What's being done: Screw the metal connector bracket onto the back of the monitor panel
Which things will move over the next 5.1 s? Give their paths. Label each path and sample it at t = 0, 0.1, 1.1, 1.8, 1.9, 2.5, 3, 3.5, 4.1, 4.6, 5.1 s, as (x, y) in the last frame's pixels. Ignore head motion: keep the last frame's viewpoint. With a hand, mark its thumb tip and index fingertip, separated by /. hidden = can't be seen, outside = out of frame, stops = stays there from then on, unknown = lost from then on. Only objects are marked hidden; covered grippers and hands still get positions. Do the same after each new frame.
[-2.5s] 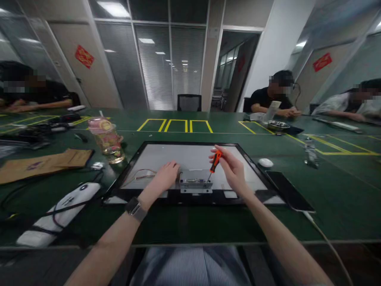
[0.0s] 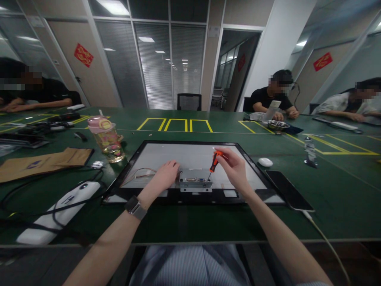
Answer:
right hand: (218, 157)/(216, 151) (217, 158)/(217, 153) (223, 154)/(216, 152) (223, 155)/(220, 153) (223, 153)/(219, 151) (225, 152)/(219, 149) (218, 156)/(217, 154) (221, 155)/(216, 150) (222, 155)/(217, 152) (225, 154)/(218, 153) (224, 154)/(219, 152)

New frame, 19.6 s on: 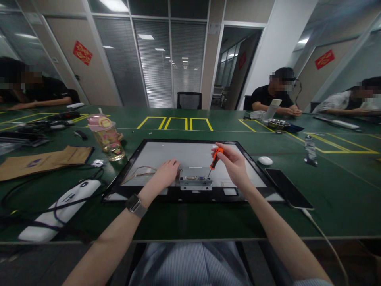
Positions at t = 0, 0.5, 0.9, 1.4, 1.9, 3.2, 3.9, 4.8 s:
right hand: (218, 154)/(216, 145) (218, 156)/(217, 148) (223, 152)/(217, 148) (222, 154)/(218, 154) (223, 153)/(217, 150) (218, 156)/(214, 145) (220, 155)/(216, 151) (217, 157)/(215, 150)

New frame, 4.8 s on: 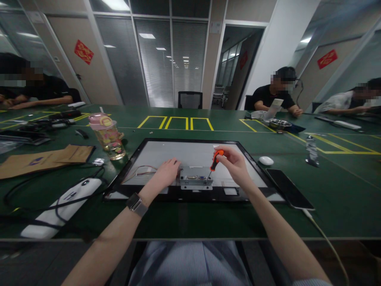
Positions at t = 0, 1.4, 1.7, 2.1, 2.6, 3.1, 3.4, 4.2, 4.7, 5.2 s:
right hand: (218, 156)/(215, 150) (223, 155)/(219, 153) (225, 152)/(219, 150) (224, 151)/(217, 147) (221, 154)/(215, 145) (224, 152)/(217, 148) (224, 152)/(217, 148) (226, 151)/(219, 151) (223, 155)/(220, 156) (225, 152)/(219, 150)

